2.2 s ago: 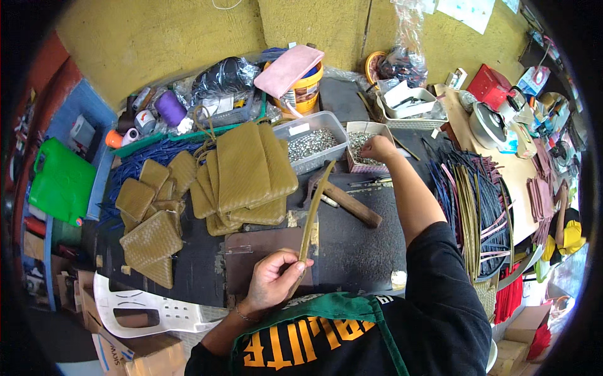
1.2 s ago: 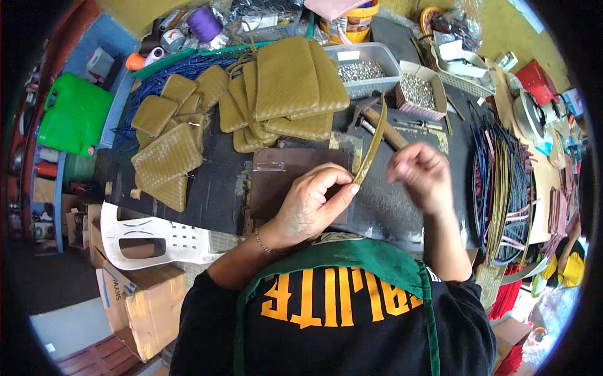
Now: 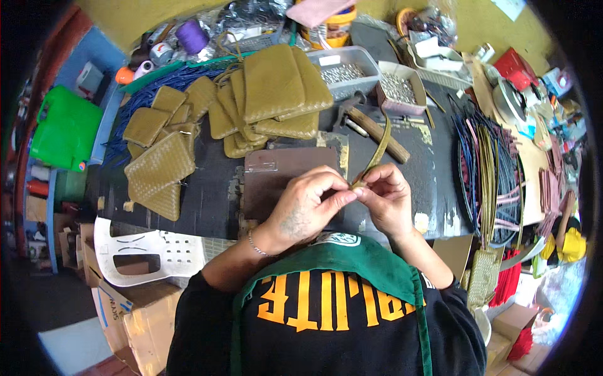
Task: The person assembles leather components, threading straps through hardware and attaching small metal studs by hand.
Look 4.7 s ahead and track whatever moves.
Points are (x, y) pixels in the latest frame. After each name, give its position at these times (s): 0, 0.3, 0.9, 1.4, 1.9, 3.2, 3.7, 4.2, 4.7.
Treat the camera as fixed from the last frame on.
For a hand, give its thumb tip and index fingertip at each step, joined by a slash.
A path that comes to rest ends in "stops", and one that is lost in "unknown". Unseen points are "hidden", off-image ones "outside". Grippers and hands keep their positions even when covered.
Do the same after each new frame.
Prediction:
olive leather strap: (382, 149) (407, 173) (456, 179) (460, 244) (459, 254) (441, 284) (436, 298) (429, 285) (436, 206)
olive woven leather pouch: hidden hidden hidden hidden hidden (295, 205) (293, 207) (291, 204) (263, 196)
left hand: (353, 200)/(348, 194) (381, 224)/(375, 219) (365, 222)/(363, 217) (353, 220)/(355, 214) (351, 225)/(352, 218) (352, 223)/(356, 215) (354, 231)/(359, 223) (349, 230)/(357, 218) (324, 214)/(326, 204)
right hand: (360, 192)/(370, 177) (386, 153)/(391, 134) (395, 145)/(395, 138) (376, 212)/(387, 202) (377, 221)/(385, 206) (368, 228)/(377, 223) (368, 249)/(377, 237) (370, 243)/(369, 231) (351, 83)/(354, 82)

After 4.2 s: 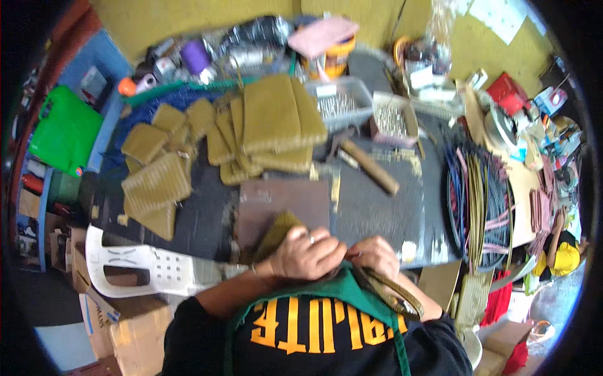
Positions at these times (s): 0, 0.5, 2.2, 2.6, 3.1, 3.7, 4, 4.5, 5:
olive leather strap: (413, 308) (419, 234) (433, 311) (433, 312) (432, 311) (446, 228) (452, 221) (437, 216) (432, 271)
olive woven leather pouch: (278, 233) (251, 225) (287, 228) (289, 231) (290, 231) (273, 240) (283, 239) (272, 240) (273, 232)
left hand: (334, 258)/(342, 247) (310, 242)/(312, 233) (335, 267)/(343, 264) (334, 271)/(342, 265) (336, 269)/(341, 263) (345, 276)/(350, 214) (356, 264)/(356, 225) (343, 259)/(342, 228) (322, 252)/(330, 242)
right hand: (355, 270)/(353, 260) (340, 110)/(343, 108) (353, 267)/(349, 261) (352, 272)/(350, 265) (352, 275)/(350, 266) (346, 254)/(348, 243) (351, 248)/(350, 241) (339, 248)/(338, 235) (332, 252)/(338, 240)

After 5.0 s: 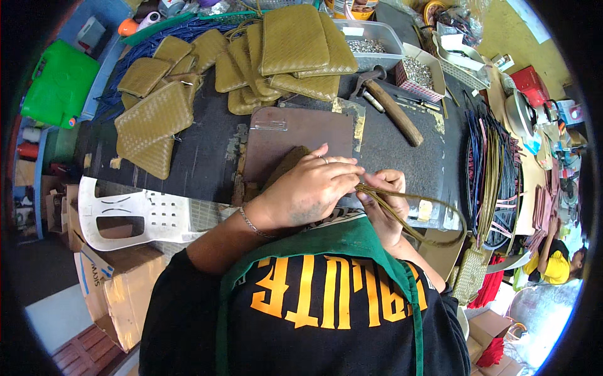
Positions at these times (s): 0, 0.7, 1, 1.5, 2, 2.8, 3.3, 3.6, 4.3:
olive leather strap: (460, 230) (477, 203) (477, 224) (458, 134) (386, 49) (244, 22) stops
olive woven leather pouch: (287, 165) (283, 174) (286, 174) (289, 168) (288, 207) (282, 51) (273, 40) stops
olive woven leather pouch: (154, 117) (154, 117) (154, 117) (154, 117) (154, 117) (153, 124) (248, 217) (305, 271) (369, 225)
left hand: (343, 194)/(352, 183) (362, 204)/(367, 161) (362, 204)/(369, 166) (342, 192)/(348, 165) (327, 175)/(332, 177) (177, 101)/(169, 89) (289, 169)/(291, 151) (347, 256)/(364, 213) (347, 244)/(360, 199)
right hand: (354, 195)/(363, 180) (356, 185)/(359, 176) (358, 188)/(362, 177) (376, 170)/(369, 158) (313, 206)/(316, 153) (305, 9)/outside (297, 223)/(328, 188) (367, 235)/(384, 236) (386, 196)/(386, 190)

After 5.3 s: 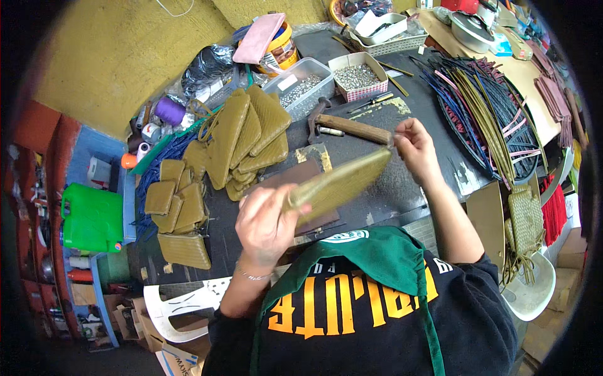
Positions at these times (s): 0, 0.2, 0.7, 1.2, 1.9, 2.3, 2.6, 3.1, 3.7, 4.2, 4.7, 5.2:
olive woven leather pouch: (339, 184) (330, 206) (334, 214) (339, 221) (329, 231) (309, 238) (309, 240) (306, 243) (320, 227) (321, 228) (317, 228) (316, 227)
olive leather strap: hidden hidden hidden hidden (485, 111) (337, 170) (350, 174) (355, 175) (369, 176) (371, 175) (387, 171) (396, 161)
left hand: (316, 211)/(304, 191) (298, 264)/(292, 241) (353, 208)/(352, 207) (343, 197)/(350, 205) (345, 206)/(354, 184) (326, 171)/(337, 158) (322, 170)/(330, 157) (317, 170)/(324, 157) (307, 186)/(310, 174) (310, 190)/(308, 180) (290, 174)/(293, 170) (301, 178)/(307, 179)
right hand: (388, 141)/(388, 134) (381, 146)/(383, 138) (359, 199)/(360, 184) (491, 134)/(495, 138) (496, 120)/(498, 122) (406, 196)/(404, 180) (414, 199)/(413, 183) (418, 197)/(417, 182) (445, 170)/(444, 160) (451, 166)/(451, 159) (458, 171)/(463, 158) (460, 140)/(466, 141)

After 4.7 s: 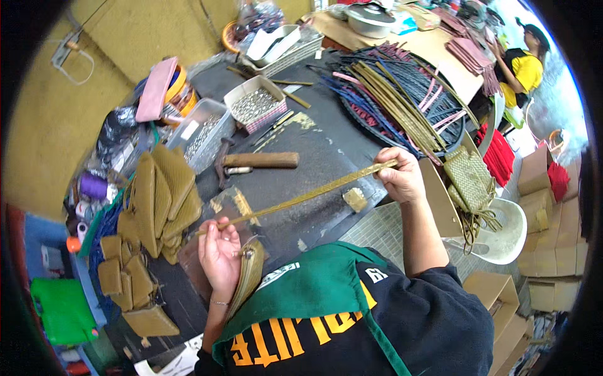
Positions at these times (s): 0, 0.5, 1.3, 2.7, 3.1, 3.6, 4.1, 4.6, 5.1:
olive woven leather pouch: (247, 277) (246, 274) (256, 283) (248, 296) (249, 302) (247, 301) (242, 280) (242, 288) (243, 296)
olive leather strap: (301, 197) (310, 183) (273, 176) (291, 170) (281, 176) (281, 167) (242, 188) (236, 186) (242, 183)
left hand: (210, 228)/(212, 223) (223, 226)/(230, 226) (253, 212)/(253, 206) (259, 243)/(261, 237) (266, 245)/(265, 241) (262, 243)/(260, 243) (244, 238)/(247, 238) (242, 234)/(244, 234) (245, 231)/(240, 230)
right hand: (379, 171)/(380, 156) (373, 138)/(381, 137) (279, 182)/(280, 186) (282, 211)/(277, 199) (271, 224)/(265, 209) (266, 230)/(255, 211) (273, 115)/(274, 110) (267, 103)/(272, 98) (264, 225)/(260, 220)

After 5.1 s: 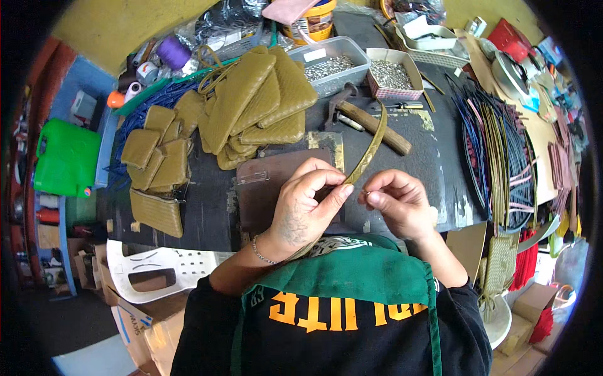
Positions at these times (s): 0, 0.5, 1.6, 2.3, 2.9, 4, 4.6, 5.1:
olive leather strap: (375, 143) (390, 157) (439, 175) (473, 241) (470, 263) (472, 259) (476, 273) (457, 288)
small silver metal stud: (364, 192) hidden hidden hidden hidden (364, 231) hidden hidden
left hand: (349, 188)/(342, 183) (351, 206)/(350, 195) (362, 238)/(361, 230) (351, 234)/(354, 225) (351, 235)/(350, 227) (352, 239)/(354, 235) (354, 240)/(365, 224) (356, 242)/(362, 232)
right hand: (372, 195)/(370, 187) (360, 203)/(364, 197) (408, 126)/(407, 122) (377, 222)/(390, 207) (376, 230)/(386, 221) (378, 236)/(388, 224) (367, 243)/(383, 228) (372, 243)/(385, 238)

